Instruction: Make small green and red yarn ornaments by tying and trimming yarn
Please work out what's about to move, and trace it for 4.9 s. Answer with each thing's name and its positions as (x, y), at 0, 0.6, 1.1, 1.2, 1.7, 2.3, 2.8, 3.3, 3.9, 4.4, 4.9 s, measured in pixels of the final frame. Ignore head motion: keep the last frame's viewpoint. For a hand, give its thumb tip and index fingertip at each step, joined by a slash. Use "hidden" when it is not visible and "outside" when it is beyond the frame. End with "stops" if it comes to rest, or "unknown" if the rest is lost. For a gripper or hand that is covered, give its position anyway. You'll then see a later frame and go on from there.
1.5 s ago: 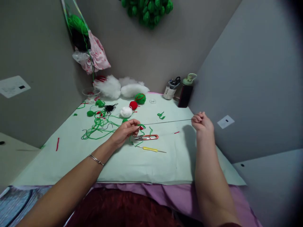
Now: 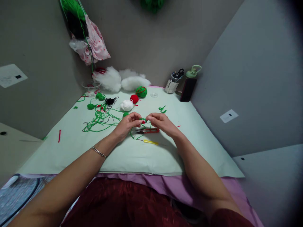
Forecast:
black yarn strand with needle: hidden hidden hidden hidden hidden (151, 124) (151, 124) (151, 124) (151, 125) (150, 125) (158, 122)
right hand: (149, 116)/(147, 122) (147, 119)/(151, 125) (147, 118)/(153, 126) (147, 117)/(152, 125) (149, 118)/(146, 120) (150, 117)/(148, 119) (150, 118)/(148, 120) (149, 118)/(148, 120) (148, 119)/(149, 120) (146, 120)/(150, 121) (149, 118)/(147, 119)

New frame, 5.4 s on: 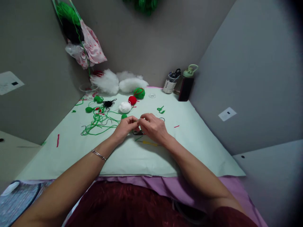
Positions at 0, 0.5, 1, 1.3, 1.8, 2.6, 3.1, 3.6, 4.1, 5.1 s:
small green and red yarn ornament: (137, 118) (135, 117) (133, 115) (138, 118) (135, 117) (139, 116) (141, 119) (142, 122) (141, 123) (138, 119)
black yarn strand with needle: (162, 119) (165, 110) (152, 121) (134, 132) (134, 132) (135, 137) stops
left hand: (142, 123)/(138, 124) (136, 118)/(133, 119) (134, 115)/(131, 117) (139, 120)/(135, 121) (136, 118)/(133, 119) (138, 118)/(136, 118) (140, 121)/(139, 120) (141, 121)/(140, 123) (142, 123)/(140, 122) (140, 120)/(137, 119)
right hand: (141, 123)/(140, 125) (199, 94)/(201, 99) (169, 103)/(167, 101) (141, 120)/(140, 118) (141, 131)/(141, 132) (147, 116)/(147, 117) (142, 119)/(142, 121) (142, 119)/(143, 121) (141, 119)/(144, 124) (142, 123)/(142, 126)

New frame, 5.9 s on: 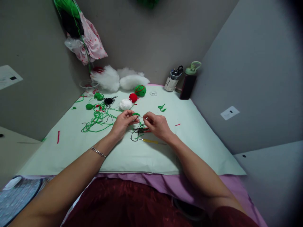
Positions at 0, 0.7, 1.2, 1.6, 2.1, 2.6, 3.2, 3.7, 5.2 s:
small green and red yarn ornament: (136, 115) (139, 118) (137, 116) (136, 115) (140, 119) (139, 118) (140, 117) (139, 119) (129, 112)
black yarn strand with needle: (136, 133) (137, 133) (136, 133) (136, 134) (136, 134) (136, 133) (136, 133) (136, 134) (177, 107)
left hand: (139, 116)/(135, 114) (141, 119)/(137, 118) (140, 117)/(135, 116) (139, 117)/(135, 115) (142, 120)/(138, 119) (141, 119)/(139, 117) (140, 117)/(139, 115) (141, 119)/(138, 119) (131, 112)/(127, 111)
right hand: (145, 120)/(144, 121) (145, 121)/(143, 122) (145, 121)/(143, 122) (145, 121)/(143, 122) (144, 120)/(143, 122) (142, 122)/(143, 123) (145, 119)/(142, 120) (142, 120)/(137, 117) (235, 100)/(233, 105)

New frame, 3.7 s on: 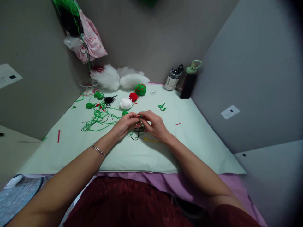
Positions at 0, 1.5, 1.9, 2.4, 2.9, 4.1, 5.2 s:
small green and red yarn ornament: (140, 118) (129, 111) (135, 114) (139, 117) (140, 118) (141, 119) (144, 125)
black yarn strand with needle: (136, 134) (178, 106) (151, 118) (143, 127) (143, 127) (143, 127) hidden
left hand: (141, 119)/(139, 118) (131, 111)/(128, 111) (138, 115)/(134, 113) (141, 118)/(139, 116) (140, 116)/(141, 116) (141, 118)/(142, 118) (144, 125)/(145, 123)
right hand: (142, 119)/(137, 116) (236, 99)/(233, 104) (160, 105)/(160, 106) (147, 116)/(145, 120) (149, 117)/(146, 121) (149, 119)/(146, 121) (147, 124)/(146, 125)

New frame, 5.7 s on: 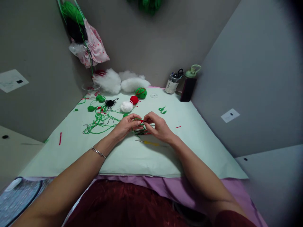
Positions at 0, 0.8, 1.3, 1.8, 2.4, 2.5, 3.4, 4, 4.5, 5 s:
small green and red yarn ornament: (143, 124) (132, 117) (128, 114) (134, 117) (135, 115) (136, 115) (138, 117) (138, 118) (138, 118) (140, 117)
black yarn strand with needle: hidden (150, 114) (173, 109) (150, 121) (144, 120) (145, 122) hidden hidden hidden hidden
orange thread snips: (146, 132) (146, 132) (146, 132) (146, 132) (152, 119) (152, 117) (149, 117) (147, 118) (146, 118) (150, 113)
left hand: (143, 122)/(141, 120) (136, 117)/(132, 115) (131, 114)/(127, 112) (136, 116)/(134, 114) (136, 116)/(133, 113) (137, 116)/(134, 113) (138, 118)/(137, 115) stops
right hand: (146, 124)/(144, 124) (174, 102)/(172, 106) (224, 108)/(225, 107) (161, 121)/(159, 120) (154, 118)/(153, 124) (153, 116)/(153, 121) (148, 120)/(150, 119) (145, 121)/(148, 121) (145, 121)/(149, 122) (148, 116)/(151, 118)

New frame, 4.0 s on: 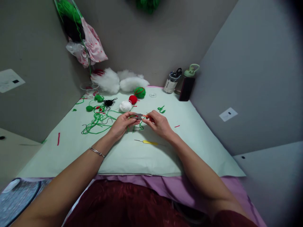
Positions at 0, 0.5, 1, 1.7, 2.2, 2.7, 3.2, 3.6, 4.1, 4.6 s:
small green and red yarn ornament: (136, 118) (136, 118) (139, 116) (142, 122) (142, 124) (141, 113) stops
black yarn strand with needle: hidden hidden hidden hidden hidden (155, 123) (147, 123) (159, 106) (159, 107) (162, 123)
orange thread snips: (146, 117) (145, 118) (148, 113) (142, 134) stops
left hand: (137, 119)/(136, 115) (137, 119)/(137, 116) (138, 118)/(137, 115) (142, 123)/(141, 120) (143, 124)/(141, 123) (130, 113)/(128, 111) (149, 131)/(150, 121) (128, 108)/(129, 112) (122, 106)/(122, 111) (97, 104)/(97, 103)
right hand: (144, 120)/(147, 121) (144, 120)/(148, 122) (147, 115)/(149, 117) (144, 121)/(142, 123) (142, 123)/(144, 126) (154, 110)/(152, 109) (152, 114)/(148, 113) (195, 101)/(197, 102) (200, 104)/(202, 104) (187, 100)/(188, 102)

